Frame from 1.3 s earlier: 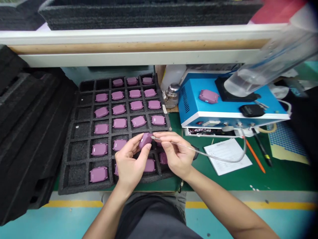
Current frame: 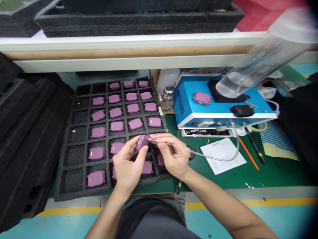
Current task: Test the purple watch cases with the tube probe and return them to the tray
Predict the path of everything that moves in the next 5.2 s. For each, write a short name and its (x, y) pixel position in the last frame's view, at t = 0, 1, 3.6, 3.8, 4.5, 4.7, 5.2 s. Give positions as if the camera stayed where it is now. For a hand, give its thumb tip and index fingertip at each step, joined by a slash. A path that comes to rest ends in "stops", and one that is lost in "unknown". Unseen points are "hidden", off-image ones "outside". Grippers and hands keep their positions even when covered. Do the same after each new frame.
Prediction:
metal-tipped tube probe: (170, 144) (173, 150) hidden hidden (167, 148) (170, 146) (171, 146)
purple watch case: (142, 142) (131, 126) (99, 92) stops
left hand: (147, 146)/(142, 136) (125, 128)/(129, 117) outside outside (139, 146)/(135, 140) (146, 150)/(135, 139) (146, 147)/(135, 141)
right hand: (158, 143)/(154, 143) (163, 151)/(162, 149) unknown

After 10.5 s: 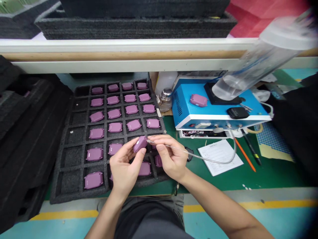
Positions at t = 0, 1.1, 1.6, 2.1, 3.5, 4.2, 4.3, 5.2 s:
purple watch case: (140, 144) (73, 189) stops
purple watch case: hidden hidden hidden outside (145, 145) stops

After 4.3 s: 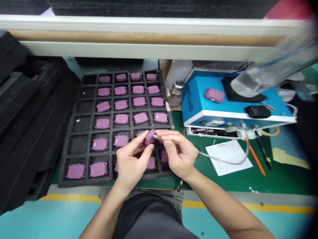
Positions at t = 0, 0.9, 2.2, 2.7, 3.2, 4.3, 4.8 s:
purple watch case: (150, 137) (150, 137) (150, 136) (149, 136) (149, 137) (80, 148) (80, 148)
left hand: (152, 145)/(150, 131) (152, 145)/(149, 131) (153, 144)/(149, 131) (153, 144)/(148, 131) (152, 145)/(149, 131) outside outside

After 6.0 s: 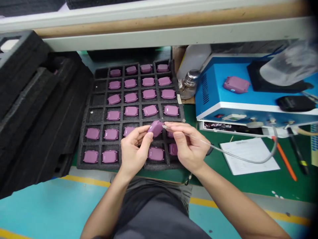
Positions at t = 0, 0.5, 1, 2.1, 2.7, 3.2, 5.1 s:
purple watch case: (156, 129) (156, 129) (156, 129) (155, 127) (155, 127) (154, 127) (96, 118)
left hand: (155, 132)/(152, 127) (155, 133)/(153, 127) (155, 133)/(154, 128) (154, 132)/(153, 126) (154, 133)/(153, 126) (154, 132)/(152, 126) outside

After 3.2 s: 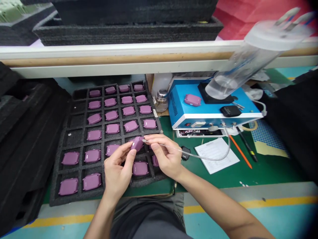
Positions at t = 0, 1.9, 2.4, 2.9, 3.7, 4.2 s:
metal-tipped tube probe: (163, 145) hidden (157, 159) (157, 152) (161, 147) (160, 147)
purple watch case: (137, 143) (76, 141) stops

